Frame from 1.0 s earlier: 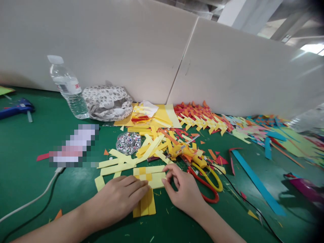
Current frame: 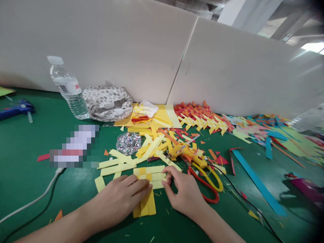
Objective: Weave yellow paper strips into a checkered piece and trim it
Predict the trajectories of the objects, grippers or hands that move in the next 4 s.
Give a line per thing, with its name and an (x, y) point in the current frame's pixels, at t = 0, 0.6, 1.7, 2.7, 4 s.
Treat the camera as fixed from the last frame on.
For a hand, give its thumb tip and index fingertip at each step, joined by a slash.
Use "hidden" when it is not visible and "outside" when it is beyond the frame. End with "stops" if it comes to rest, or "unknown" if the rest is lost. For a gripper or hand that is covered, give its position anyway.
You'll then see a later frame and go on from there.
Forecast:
right hand: (166, 182)/(163, 174) (170, 179)/(167, 172) (179, 168)/(181, 167) (201, 156)/(196, 154) (174, 173)/(174, 181)

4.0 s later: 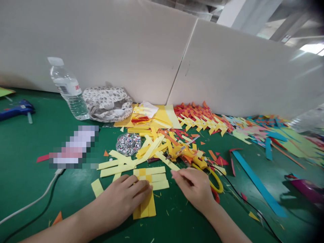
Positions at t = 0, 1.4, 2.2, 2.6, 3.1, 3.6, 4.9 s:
yellow hot glue gun: (191, 156) (191, 156) (183, 153) (172, 153) stops
left hand: (141, 199)/(152, 190) (140, 191)/(147, 184) (140, 193)/(149, 179) (140, 192)/(148, 182) (140, 191)/(149, 178) stops
right hand: (174, 174)/(174, 182) (162, 180)/(162, 172) (186, 158)/(190, 147) (180, 160)/(183, 152) (181, 160)/(181, 158) (182, 162)/(181, 162) (183, 161)/(180, 161)

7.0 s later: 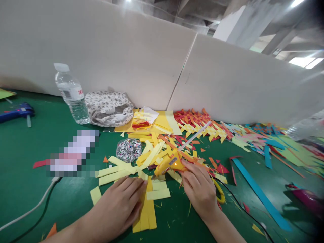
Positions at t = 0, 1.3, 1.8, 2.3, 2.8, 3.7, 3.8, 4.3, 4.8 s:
yellow hot glue gun: (171, 161) (181, 158) (190, 161) (190, 161) (190, 161) (186, 157) (190, 158) (170, 170) (165, 174)
left hand: (141, 201)/(150, 188) (138, 199)/(149, 180) (142, 203)/(150, 187) (141, 202)/(149, 189) (138, 194)/(145, 185) (147, 214)/(147, 215) (146, 209)/(146, 213) (144, 182)/(142, 189) (144, 179)/(142, 187)
right hand: (185, 173)/(181, 177) (185, 166)/(190, 174) (177, 178)/(174, 175) (162, 195)/(154, 187) (175, 181)/(170, 181) (187, 162)/(196, 152) (190, 162)/(198, 154) (185, 176)/(190, 181) (182, 181)/(183, 188)

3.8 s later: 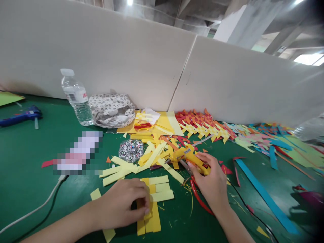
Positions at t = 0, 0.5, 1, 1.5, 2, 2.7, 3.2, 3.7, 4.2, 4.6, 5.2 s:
yellow hot glue gun: (191, 159) (172, 170) (167, 174) (166, 175) (169, 172) (169, 180) (175, 182) (188, 163) (185, 163) (168, 173) (167, 175)
left hand: (148, 208)/(148, 212) (146, 181)/(144, 189) (146, 179)/(144, 186) (146, 176)/(144, 183) (146, 158)/(151, 167) (184, 153)/(181, 163) (189, 154)/(187, 163) (152, 174)/(155, 168) (147, 194)/(146, 195) (145, 188)/(147, 185) (146, 188)/(147, 185)
right hand: (191, 162)/(200, 154) (187, 175)/(191, 181) (183, 181)/(185, 188) (182, 182)/(185, 194) (179, 182)/(192, 188) (176, 183)/(181, 169) (181, 183)/(188, 177) (191, 170)/(201, 166) (189, 172)/(194, 162) (178, 179)/(178, 170) (178, 179)/(177, 172)

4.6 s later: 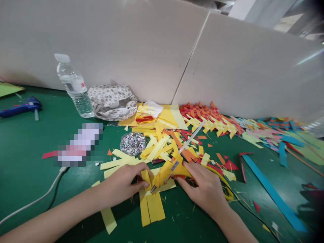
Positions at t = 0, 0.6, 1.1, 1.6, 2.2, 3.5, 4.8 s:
yellow hot glue gun: (172, 168) (170, 170) (170, 171) (170, 171) (171, 172) (183, 162) (198, 155)
left hand: (147, 183)/(149, 179) (147, 182)/(149, 180) (147, 182)/(148, 180) (148, 183)/(149, 180) (147, 183)/(149, 180) (150, 182)/(149, 180) (149, 190)/(149, 182)
right hand: (181, 175)/(182, 165) (182, 174)/(181, 167) (178, 177)/(181, 167) (178, 177)/(180, 168) (178, 178)/(181, 169) (186, 171)/(191, 159) (165, 231)/(150, 225)

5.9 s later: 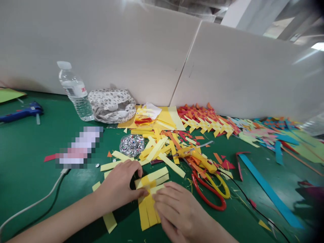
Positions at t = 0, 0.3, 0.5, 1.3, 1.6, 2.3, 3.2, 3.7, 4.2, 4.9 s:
woven yellow paper piece: (150, 192) (149, 167) (146, 156) (141, 168) (141, 168) (136, 159) (124, 149) (127, 150) (132, 154) (134, 155)
yellow hot glue gun: (195, 155) (194, 153) (194, 152) (202, 144) stops
red and yellow scissors: (202, 180) (202, 180) (202, 180) (202, 180) (202, 180) (202, 180) (202, 180) (200, 173) (207, 168) (204, 162)
left hand: (146, 190)/(139, 179) (142, 166)/(138, 159) (138, 158)/(135, 155) (146, 175)/(148, 166) (145, 172)/(147, 166) (139, 162)/(139, 156) (128, 153)/(122, 154) (132, 155)/(126, 153) (137, 161)/(131, 156) (140, 166)/(136, 156)
right hand: (164, 211)/(153, 208) (194, 158)/(198, 148) (195, 156)/(201, 148) (153, 182)/(155, 157) (156, 182)/(155, 177) (175, 177)/(175, 158) (148, 185)/(151, 191) (210, 188)/(200, 172) (217, 183)/(220, 185) (190, 165)/(187, 156)

